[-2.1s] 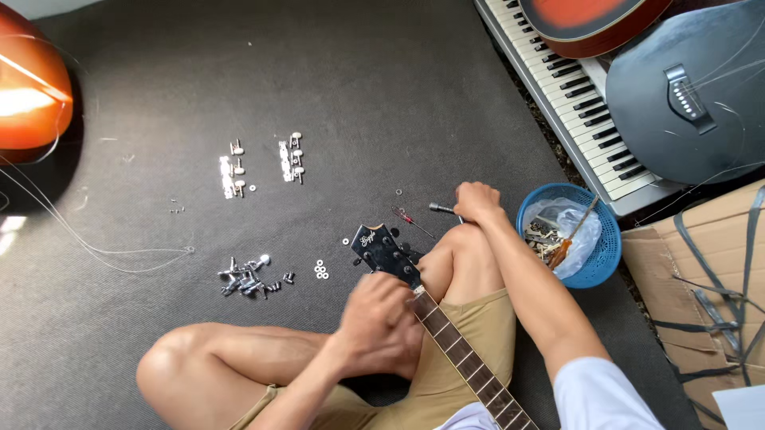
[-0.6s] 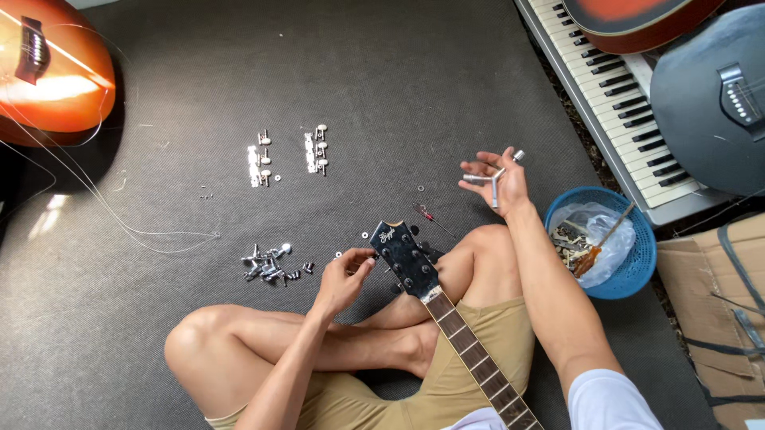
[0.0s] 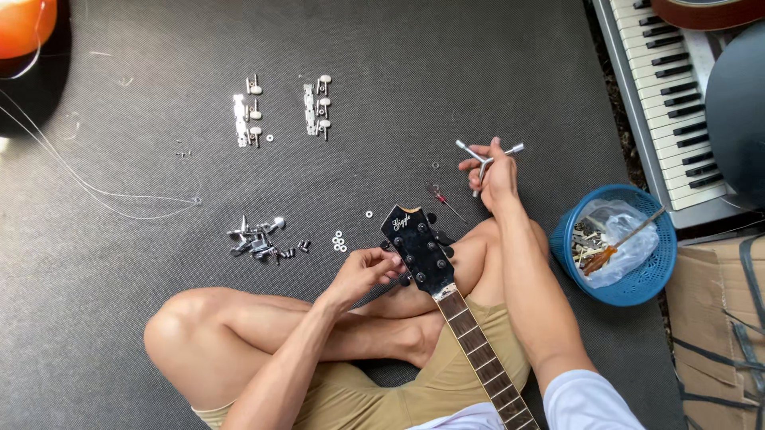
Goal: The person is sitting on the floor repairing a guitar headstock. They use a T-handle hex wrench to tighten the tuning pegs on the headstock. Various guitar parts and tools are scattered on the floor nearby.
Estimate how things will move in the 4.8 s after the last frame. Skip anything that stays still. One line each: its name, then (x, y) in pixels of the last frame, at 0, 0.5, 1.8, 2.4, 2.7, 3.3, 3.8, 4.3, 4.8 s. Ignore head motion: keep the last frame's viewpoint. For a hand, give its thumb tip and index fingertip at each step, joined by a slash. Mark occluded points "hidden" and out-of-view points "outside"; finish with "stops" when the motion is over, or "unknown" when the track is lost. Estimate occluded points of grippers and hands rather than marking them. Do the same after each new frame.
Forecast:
silver Y-shaped socket wrench: (485, 161) (478, 160) (474, 160) (474, 160) (473, 160) (473, 160) (474, 152) (491, 159) (437, 280)
left hand: (401, 259)/(403, 262) (394, 259)/(398, 267) (384, 253)/(395, 263) (387, 257)/(398, 262) (391, 258)/(396, 260) (395, 265)/(396, 258) (398, 261)/(400, 261) (407, 277)/(408, 269) (417, 287)/(414, 279)
right hand: (497, 138)/(470, 147) (471, 147)/(469, 151) (468, 150)/(467, 152) (467, 150)/(467, 152) (467, 150)/(467, 152) (467, 151)/(467, 152) (473, 146)/(470, 151) (486, 153)/(486, 166) (442, 287)/(439, 282)

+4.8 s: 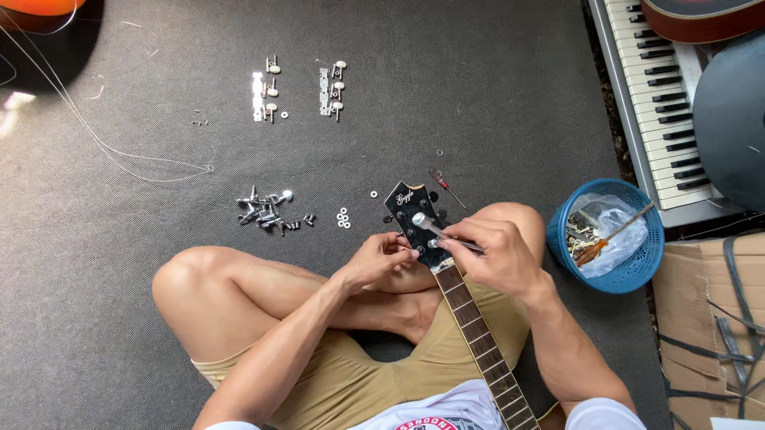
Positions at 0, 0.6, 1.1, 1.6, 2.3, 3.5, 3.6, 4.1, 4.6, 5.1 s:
silver Y-shaped socket wrench: (440, 234) (424, 245) (421, 244) (431, 251) (439, 240) (422, 247) (420, 247) (418, 249) (419, 251) (432, 250)
acoustic guitar with black headstock: (471, 322) (472, 326) (471, 323) (473, 324) (472, 323) (473, 325) (471, 323) (471, 326) (472, 325) (480, 340)
right hand: (445, 241)/(442, 236) (427, 249)/(424, 245) (427, 244)/(420, 243) (440, 253)/(434, 246) (444, 233)/(446, 231) (433, 251)/(428, 246) (431, 252)/(427, 249) (425, 252)/(427, 254) (427, 251)/(426, 249) (435, 264)/(440, 248)

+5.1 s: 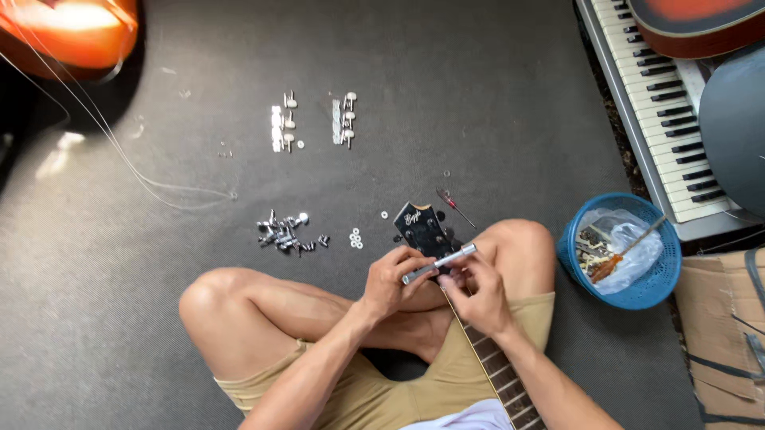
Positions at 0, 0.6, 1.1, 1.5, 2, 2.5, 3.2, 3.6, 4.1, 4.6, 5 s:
acoustic guitar with black headstock: (488, 352) (433, 231) stops
right hand: (441, 278)/(445, 263) (435, 261)/(434, 260) (431, 264)/(433, 264) (430, 265)/(432, 259) (434, 265)/(431, 255) (431, 266)/(429, 256) stops

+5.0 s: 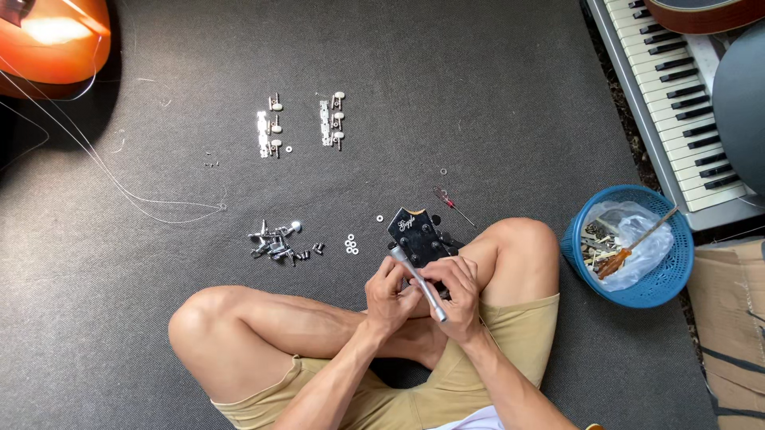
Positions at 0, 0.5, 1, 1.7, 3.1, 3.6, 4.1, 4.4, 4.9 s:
silver Y-shaped socket wrench: (420, 282) (428, 282) (427, 280) (426, 279) (456, 265) (470, 251) (465, 264) (490, 258) (489, 257)
acoustic guitar with black headstock: (420, 239) (419, 239) (420, 239) (413, 236) (420, 246) (469, 331) (473, 352) (478, 348) (478, 347)
left hand: (418, 279)/(413, 280) (420, 281)/(406, 287) (424, 279)/(412, 285) (421, 279)/(423, 271) (428, 277)/(427, 267) (425, 277)/(426, 272) stops
right hand: (419, 277)/(419, 275) (417, 278)/(422, 275) (416, 276)/(420, 272) (420, 273)/(419, 275) (452, 268)/(437, 271) (467, 260)/(454, 254) (472, 269)/(445, 282) (496, 257)/(468, 262) (490, 258)/(464, 253)

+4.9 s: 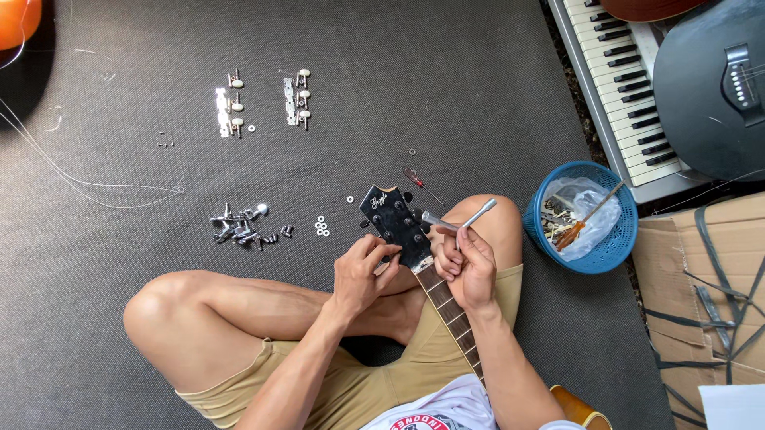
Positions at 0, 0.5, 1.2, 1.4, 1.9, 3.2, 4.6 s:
silver Y-shaped socket wrench: (460, 229) (444, 245) (425, 244) (413, 248) (401, 247) (393, 262) (383, 257)
acoustic guitar with black headstock: (452, 317) (454, 319) (457, 320) (456, 321) (454, 322) (459, 326) (458, 333)
right hand: (461, 230)/(436, 227) (453, 244)/(422, 243) (430, 251)/(425, 239) (416, 251)/(409, 244) (408, 249)/(400, 248) (403, 262)/(401, 265) (401, 265)/(401, 260)

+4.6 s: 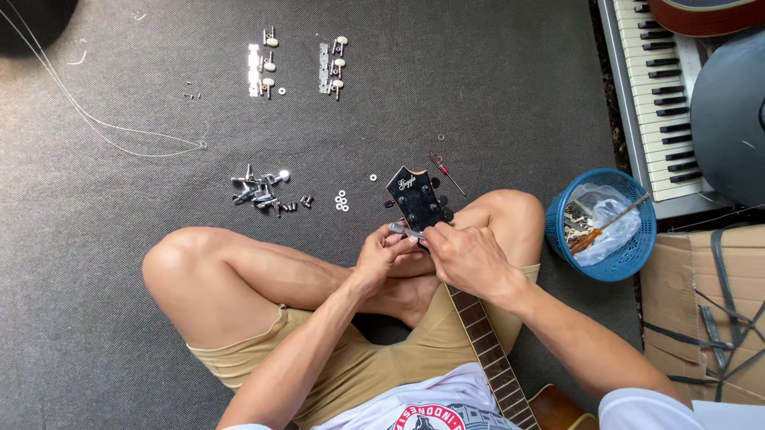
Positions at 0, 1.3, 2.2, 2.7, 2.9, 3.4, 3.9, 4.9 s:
silver Y-shaped socket wrench: (414, 234) (416, 236) (420, 227) (408, 229) (409, 228) (406, 239) (416, 261) (416, 249)

